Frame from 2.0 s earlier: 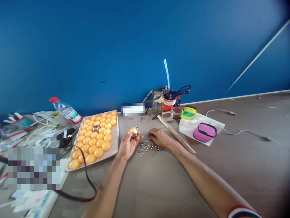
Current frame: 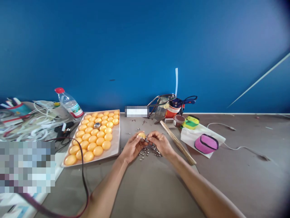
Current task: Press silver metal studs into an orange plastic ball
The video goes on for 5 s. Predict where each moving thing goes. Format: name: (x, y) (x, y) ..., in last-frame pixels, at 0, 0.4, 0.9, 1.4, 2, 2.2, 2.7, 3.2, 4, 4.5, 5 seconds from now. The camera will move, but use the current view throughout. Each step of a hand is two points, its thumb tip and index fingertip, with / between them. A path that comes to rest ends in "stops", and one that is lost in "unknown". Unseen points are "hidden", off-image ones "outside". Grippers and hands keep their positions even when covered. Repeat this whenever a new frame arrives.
right hand: (149, 137)/(150, 138) (148, 140)/(147, 140) (146, 140)/(146, 141) (147, 141)/(147, 142) (147, 140)/(147, 141) (147, 140)/(148, 140) (153, 141)/(151, 142) (156, 146)/(152, 145) (149, 139)/(150, 140) (148, 139)/(147, 140) (147, 139)/(147, 140)

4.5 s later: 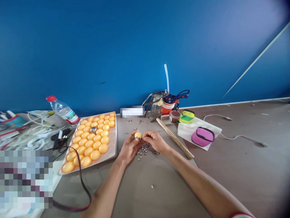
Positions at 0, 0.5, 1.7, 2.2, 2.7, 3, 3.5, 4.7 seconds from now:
right hand: (144, 138)/(144, 139) (144, 139)/(143, 140) (144, 139)/(145, 139) (153, 137)/(149, 137) (152, 139)/(150, 141) (149, 134)/(150, 134) (144, 138)/(144, 138) (144, 139)/(145, 138)

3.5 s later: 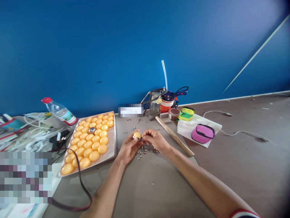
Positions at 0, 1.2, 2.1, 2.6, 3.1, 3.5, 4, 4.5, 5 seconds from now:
right hand: (143, 137)/(143, 137) (143, 138)/(144, 137) (153, 140)/(149, 140) (150, 139)/(147, 140) (150, 134)/(149, 134) (145, 133)/(146, 135) (144, 137)/(143, 137) (143, 139)/(143, 139) (143, 137)/(145, 137)

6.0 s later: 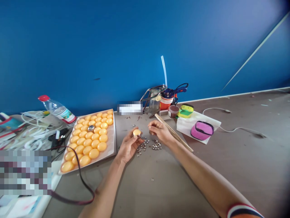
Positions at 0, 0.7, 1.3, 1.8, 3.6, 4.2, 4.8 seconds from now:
right hand: (148, 127)/(149, 127) (147, 137)/(144, 137) (145, 130)/(146, 130) (142, 136)/(142, 135) (141, 134)/(144, 134) (150, 136)/(146, 137) (149, 133)/(148, 134)

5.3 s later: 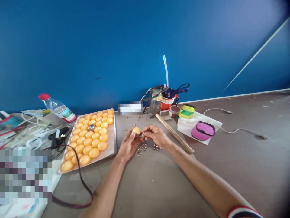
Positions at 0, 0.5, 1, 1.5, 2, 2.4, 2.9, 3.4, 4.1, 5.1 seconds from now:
right hand: (144, 133)/(143, 132) (143, 135)/(142, 135) (143, 135)/(143, 136) (144, 135)/(144, 135) (148, 134)/(146, 134) (148, 139)/(142, 140) (146, 137)/(145, 141) (147, 128)/(148, 130) (142, 136)/(142, 136) (143, 135)/(143, 135)

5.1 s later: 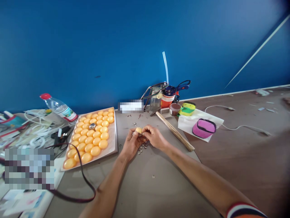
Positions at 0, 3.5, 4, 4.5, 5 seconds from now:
orange plastic ball partly covered with studs: (139, 131) (147, 125) (146, 126) (145, 126) (143, 127)
ball covered in silver studs: (92, 126) (90, 208) hidden hidden hidden
left hand: (138, 132)/(139, 131) (77, 217)/(97, 198) unknown
right hand: (143, 133)/(143, 133) (146, 130)/(146, 123) (145, 130)/(145, 125) (145, 131)/(144, 125) (144, 134)/(142, 125)

